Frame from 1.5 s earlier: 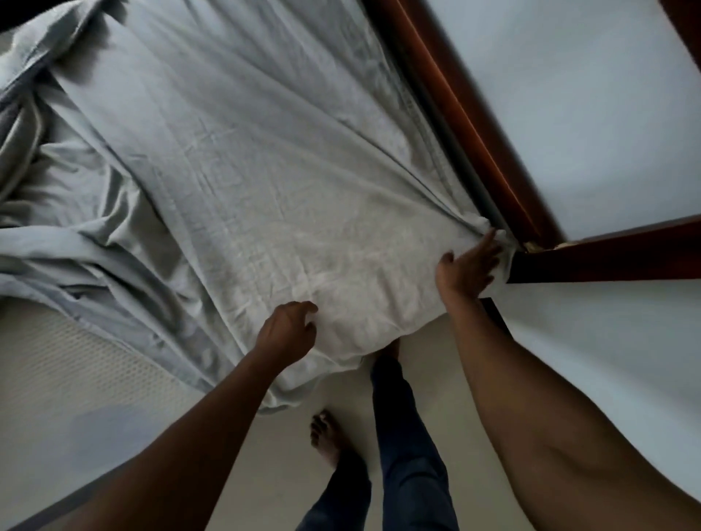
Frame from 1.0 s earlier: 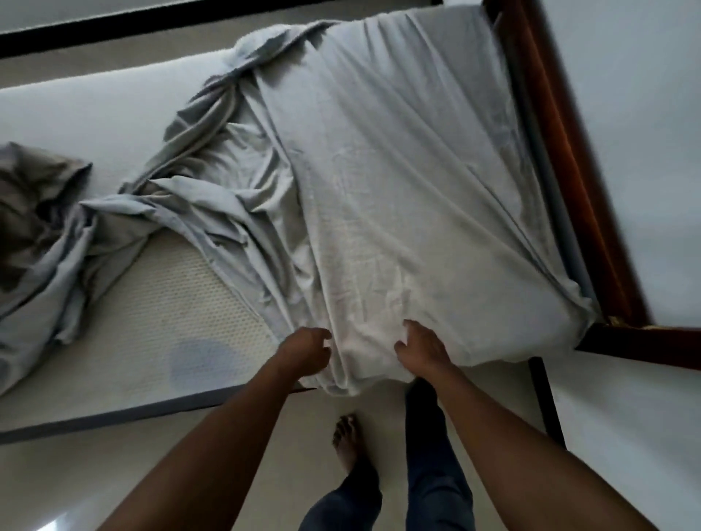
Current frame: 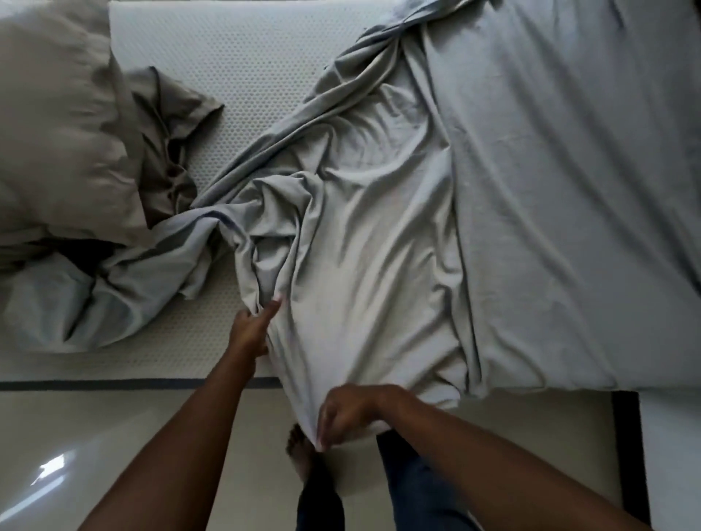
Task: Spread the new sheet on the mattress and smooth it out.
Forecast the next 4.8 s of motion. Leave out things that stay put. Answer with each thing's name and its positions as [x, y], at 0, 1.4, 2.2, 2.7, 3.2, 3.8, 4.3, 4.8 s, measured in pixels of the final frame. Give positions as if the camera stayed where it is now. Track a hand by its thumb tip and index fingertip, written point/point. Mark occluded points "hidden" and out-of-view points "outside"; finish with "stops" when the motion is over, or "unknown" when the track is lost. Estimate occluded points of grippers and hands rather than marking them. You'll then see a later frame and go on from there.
light gray bed sheet: [422, 208] [393, 125] stops
left hand: [280, 297]/[270, 307] [198, 405]/[204, 396] outside outside outside outside outside outside
right hand: [321, 448]/[325, 442] [311, 412]/[314, 403] outside outside outside outside outside outside

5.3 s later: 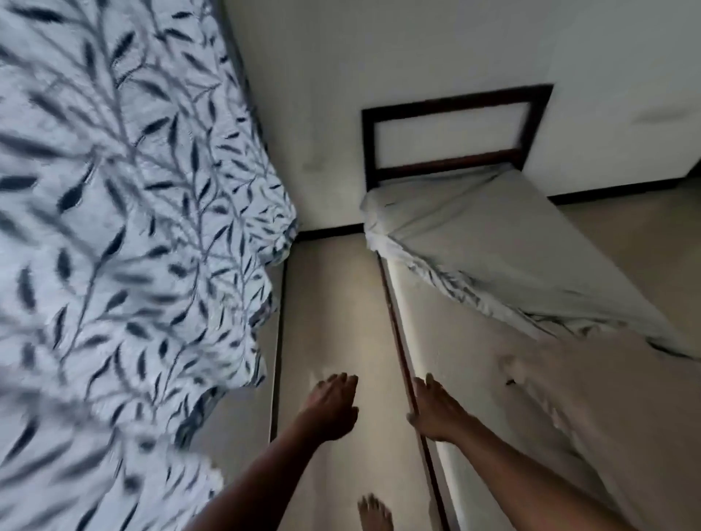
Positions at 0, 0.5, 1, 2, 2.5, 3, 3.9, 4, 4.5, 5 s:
light gray bed sheet: [515, 257] [515, 257] [515, 257] [458, 267] [454, 270] [464, 263] [476, 268] [479, 273] [482, 283] [485, 288]
left hand: [355, 413]/[347, 398] [354, 249]/[359, 237] [360, 208]/[366, 204] [371, 197]/[370, 200] [365, 195]/[364, 199] [395, 225]/[404, 227] [398, 250]/[401, 258] [410, 253]/[412, 256] [413, 262]/[429, 269] [405, 266]/[422, 275]
right hand: [408, 407]/[419, 369] [382, 266]/[399, 251] [382, 231]/[401, 228] [380, 248]/[383, 251] [386, 247]/[386, 249] [384, 255]/[380, 258] [369, 293]/[367, 292] [380, 290]/[378, 293] [377, 315]/[371, 315] [378, 310]/[372, 308]

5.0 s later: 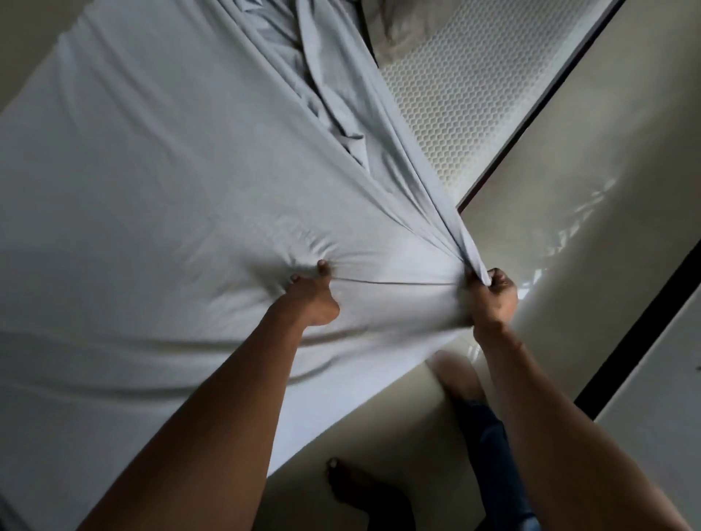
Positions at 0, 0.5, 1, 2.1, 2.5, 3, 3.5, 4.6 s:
light gray bed sheet: [230, 208] [259, 190] [243, 172] [265, 171] [271, 164] [301, 138] [303, 147] [268, 83]
left hand: [328, 302]/[321, 260] [374, 254]/[369, 226] [378, 242]/[373, 227] [381, 247]/[374, 226] [374, 240]/[368, 237] [436, 204]/[400, 205] [430, 215]/[401, 201] [503, 131]/[477, 110]
right hand: [465, 273]/[476, 286] [470, 225]/[473, 243] [441, 204]/[421, 225] [496, 160]/[500, 163] [519, 148]/[524, 144] [610, 82]/[608, 96] [550, 127]/[543, 137] [598, 101]/[597, 87]

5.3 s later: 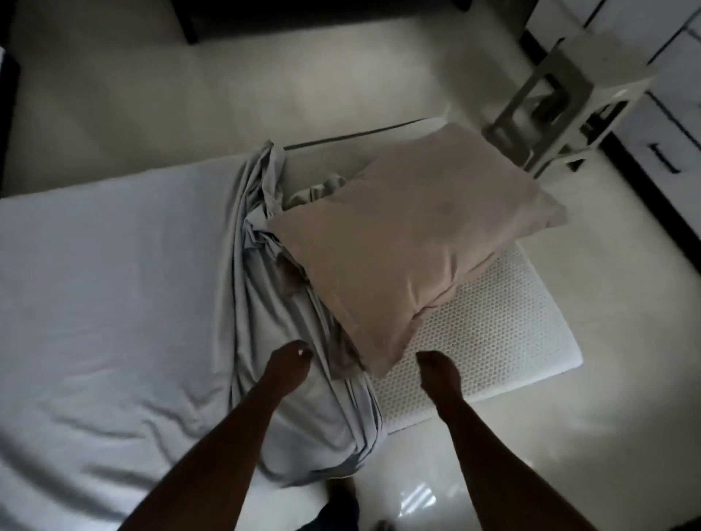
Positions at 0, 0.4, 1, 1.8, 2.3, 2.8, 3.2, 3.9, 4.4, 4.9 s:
tan pillow: [416, 230] [410, 220] [353, 241] [182, 386] [203, 288] stops
tan pillow with loose pillowcase: [342, 350] [342, 350] [342, 350] [342, 350] [396, 251] [436, 273] [214, 305] [152, 379] [168, 360] [168, 360]
left hand: [308, 352]/[306, 348] [372, 280]/[337, 295] [295, 368]/[309, 364] [246, 465]/[227, 497] [352, 397]/[358, 403] [362, 328]/[372, 326] [172, 447]/[173, 419] [262, 432]/[230, 470] [440, 350]/[410, 363] [465, 317]/[435, 325]
right hand: [417, 358]/[409, 366] [451, 225]/[452, 244] [405, 225]/[403, 220] [257, 403]/[257, 398] [413, 277]/[407, 287] [471, 228]/[461, 233] [278, 259]/[266, 268] [293, 371]/[289, 353] [452, 306]/[435, 293] [473, 281]/[450, 274]

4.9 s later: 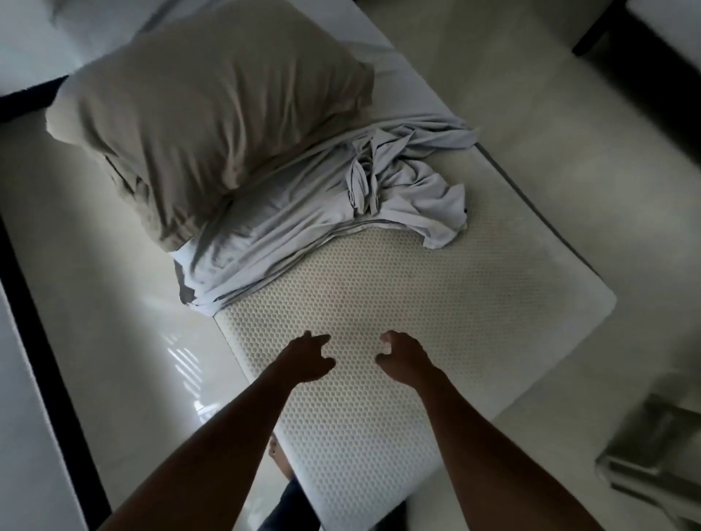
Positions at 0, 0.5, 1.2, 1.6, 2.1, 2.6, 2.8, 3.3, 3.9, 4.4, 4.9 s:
light gray bed sheet: [307, 203] [307, 203] [341, 263] [339, 292] [316, 321] [323, 344] [339, 323] [338, 309] [391, 296] [373, 282] [435, 253]
left hand: [334, 359]/[322, 333] [370, 360]/[347, 332] [340, 366]/[336, 358] [306, 483]/[317, 504] [290, 528]/outside outside outside [406, 424]/[399, 420] [468, 360]/[459, 346] [477, 355]/[469, 326] [478, 348]/[458, 329]
right hand: [378, 359]/[385, 337] [375, 266]/[362, 249] [393, 433]/[388, 439] [362, 477]/[355, 454] [388, 472]/[390, 467] [367, 485]/[368, 482] [398, 434]/[394, 427] [456, 365]/[451, 369] [535, 412]/[537, 422] [493, 298]/[497, 294] [633, 331]/[623, 341]

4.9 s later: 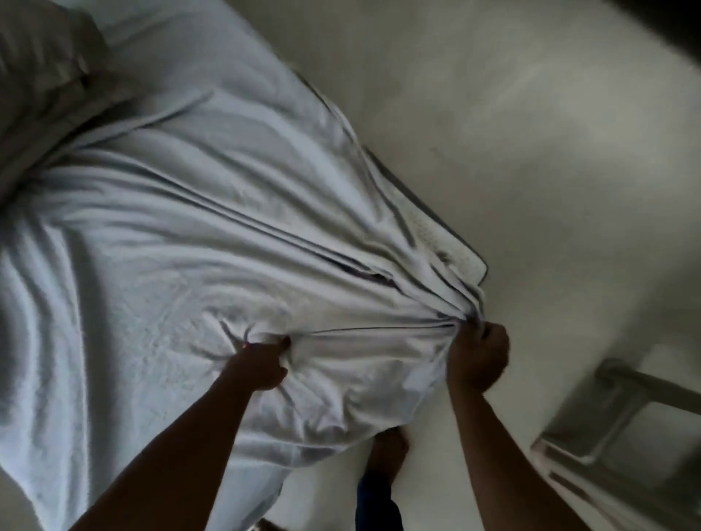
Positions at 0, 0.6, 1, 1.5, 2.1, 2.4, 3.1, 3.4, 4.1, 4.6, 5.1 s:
light gray bed sheet: [197, 252] [225, 241] [218, 226] [230, 219] [296, 217] [322, 251] [317, 253] [296, 258] [223, 317] [150, 325] [101, 354]
left hand: [288, 364]/[280, 337] [365, 315]/[351, 273] [362, 269]/[349, 270] [413, 243]/[395, 239] [497, 272]/[461, 273] [482, 291]/[478, 282] [499, 312]/[494, 308] [496, 337]/[487, 335] [337, 478]/[335, 473] outside outside
right hand: [477, 320]/[476, 332] [388, 270]/[411, 271] [494, 211]/[492, 213] [439, 214]/[452, 213] [483, 202]/[471, 187] [494, 243]/[468, 248] [485, 221]/[492, 220] [467, 276]/[456, 272] [349, 406]/[343, 406] [223, 455]/[221, 453] [151, 461]/[151, 462]

